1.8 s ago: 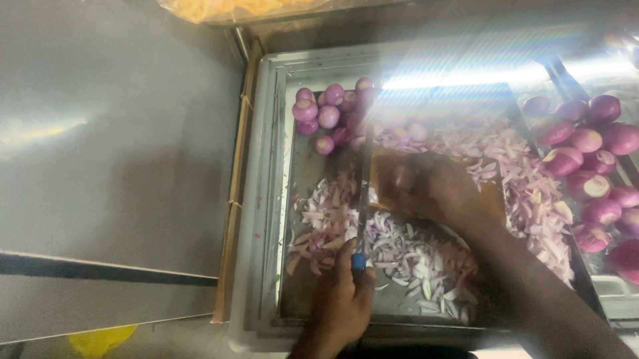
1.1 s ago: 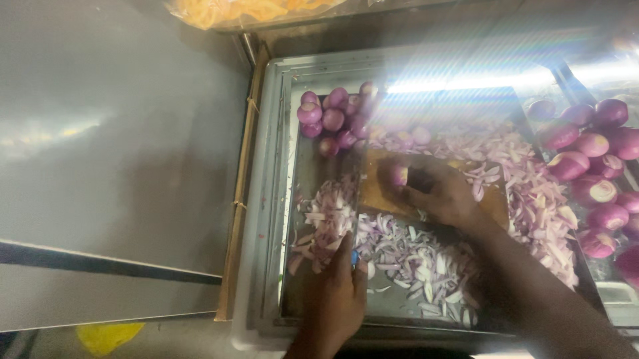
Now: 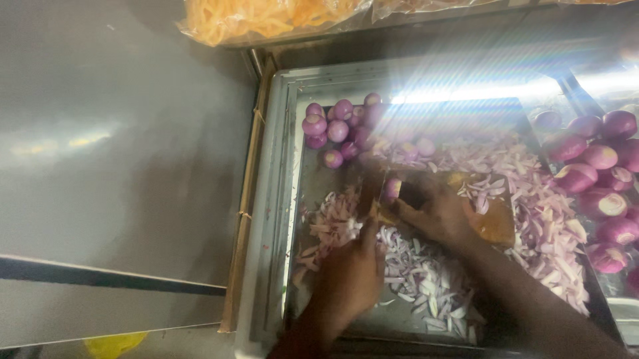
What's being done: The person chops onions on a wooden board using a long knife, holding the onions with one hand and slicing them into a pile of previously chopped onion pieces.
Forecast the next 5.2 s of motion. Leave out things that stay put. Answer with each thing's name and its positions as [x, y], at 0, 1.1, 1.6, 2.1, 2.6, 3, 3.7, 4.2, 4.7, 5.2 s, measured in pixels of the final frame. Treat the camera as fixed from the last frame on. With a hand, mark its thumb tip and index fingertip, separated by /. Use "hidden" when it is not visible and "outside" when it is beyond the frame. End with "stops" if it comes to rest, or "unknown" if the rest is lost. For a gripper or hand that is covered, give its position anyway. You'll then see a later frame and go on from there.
long knife with blue handle: [379, 189] [381, 190] [378, 210] [380, 196] [381, 204] [378, 216] [383, 200] [379, 207] [385, 194] [384, 210]
left hand: [384, 253]/[372, 217] [387, 248]/[371, 211] [380, 280]/[364, 237] [389, 249]/[374, 216] [384, 260]/[370, 229] [379, 281]/[364, 241] [387, 252]/[373, 222] [383, 263]/[366, 227] [393, 256]/[373, 216] [390, 278]/[372, 239]

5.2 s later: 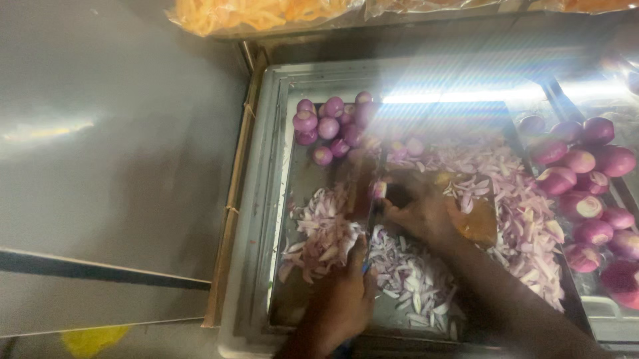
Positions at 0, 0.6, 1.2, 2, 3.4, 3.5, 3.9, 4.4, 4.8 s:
long knife with blue handle: [372, 207] [366, 187] [368, 209] [372, 203] [310, 189] [327, 191] [356, 204] [371, 201] [376, 199]
peeled red onion: [377, 188] [378, 189] [377, 191] [375, 186] [374, 198] [375, 201] [392, 202] [396, 194] [392, 196]
left hand: [375, 274]/[359, 236] [371, 245]/[354, 203] [369, 261]/[352, 223] [379, 249]/[361, 216] [327, 257]/[307, 222] [334, 263]/[318, 229] [350, 276]/[338, 242] [357, 257]/[347, 234] [364, 264]/[360, 217]
right hand: [382, 203]/[386, 178] [383, 202]/[386, 179] [381, 204]/[384, 180] [383, 203]/[382, 180] [377, 212]/[350, 170] [376, 205]/[351, 184] [398, 205]/[400, 187] [395, 207]/[394, 188] [395, 211]/[392, 193]

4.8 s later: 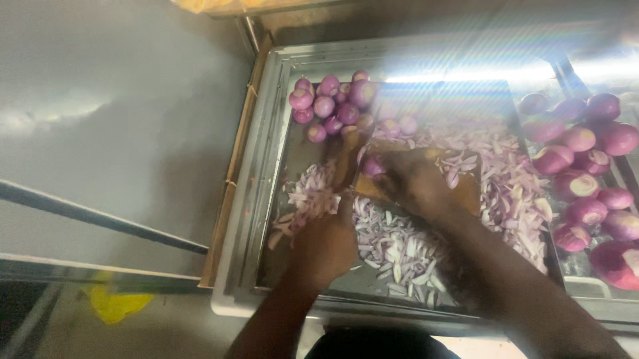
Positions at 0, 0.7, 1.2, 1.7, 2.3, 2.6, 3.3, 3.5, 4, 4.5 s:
long knife with blue handle: [357, 170] [357, 167] [367, 162] [365, 164] [370, 164] [369, 165] [373, 162] [370, 165] [364, 178] [356, 175]
left hand: [347, 234]/[343, 188] [351, 221]/[340, 186] [368, 214]/[352, 176] [366, 218]/[353, 167] [366, 206]/[354, 153] [365, 204]/[356, 150] [367, 198]/[368, 142] [360, 212]/[357, 159] [357, 219]/[348, 168] [348, 228]/[335, 175]

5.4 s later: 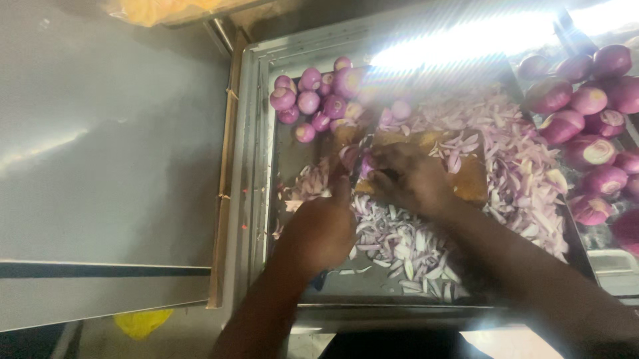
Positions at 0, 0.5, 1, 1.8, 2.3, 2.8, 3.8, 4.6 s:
long knife with blue handle: [357, 168] [357, 171] [360, 160] [363, 159] [366, 156] [369, 163] [296, 168] [301, 169]
peeled red onion: [363, 163] [360, 163] [362, 163] [360, 162] [355, 159] [357, 161] [349, 163] [346, 171]
left hand: [346, 222]/[334, 163] [347, 232]/[338, 183] [354, 211]/[331, 164] [360, 210]/[346, 178] [360, 209]/[353, 176] [364, 216]/[355, 181] [312, 234]/[294, 208] [317, 235]/[298, 210]
right hand: [372, 176]/[373, 159] [371, 176]/[373, 159] [373, 176]/[375, 158] [379, 173]/[374, 160] [381, 183]/[375, 162] [382, 171]/[376, 161] [367, 175]/[359, 159] [358, 188]/[355, 170]

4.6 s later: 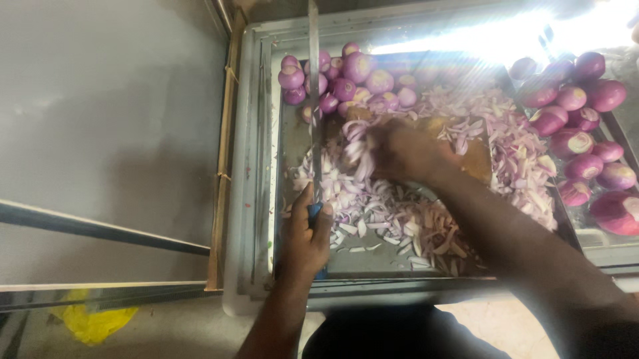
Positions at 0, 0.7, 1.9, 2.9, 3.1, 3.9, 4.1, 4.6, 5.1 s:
long knife with blue handle: [316, 143] [306, 146] [304, 149] [287, 155] [286, 156] [310, 150] [320, 151] [358, 156] [364, 153]
peeled red onion: hidden hidden hidden [337, 139] [368, 209] [381, 161] [378, 157] [375, 154] [373, 151]
left hand: [330, 208]/[310, 184] [324, 207]/[306, 186] [321, 203]/[309, 187] [312, 202]/[296, 187] [310, 204]/[295, 188] [329, 207]/[313, 187] [334, 206]/[316, 183] [359, 220]/[348, 180] [367, 217]/[355, 175]
right hand: [370, 164]/[367, 146] [372, 115]/[371, 101] [325, 91]/[332, 78] [339, 150]/[335, 126] [372, 217]/[359, 202] [379, 181]/[369, 136] [375, 179]/[384, 145] [377, 170]/[384, 140] [374, 166]/[383, 138]

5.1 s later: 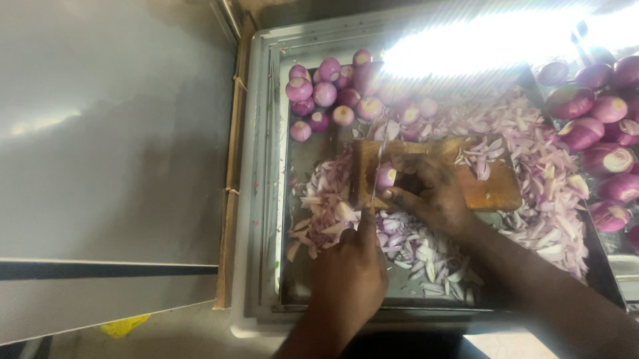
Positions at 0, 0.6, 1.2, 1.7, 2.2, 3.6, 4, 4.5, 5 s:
long knife with blue handle: [375, 182] [373, 184] [377, 176] [378, 169] [381, 183] [380, 173] [382, 177] [372, 204] [373, 203]
left hand: [377, 252]/[365, 205] [373, 254]/[361, 211] [382, 249]/[368, 205] [382, 222]/[371, 185] [380, 257]/[366, 215] [383, 231]/[369, 193] [386, 237]/[372, 199] [376, 269]/[362, 227] [376, 276]/[360, 229]

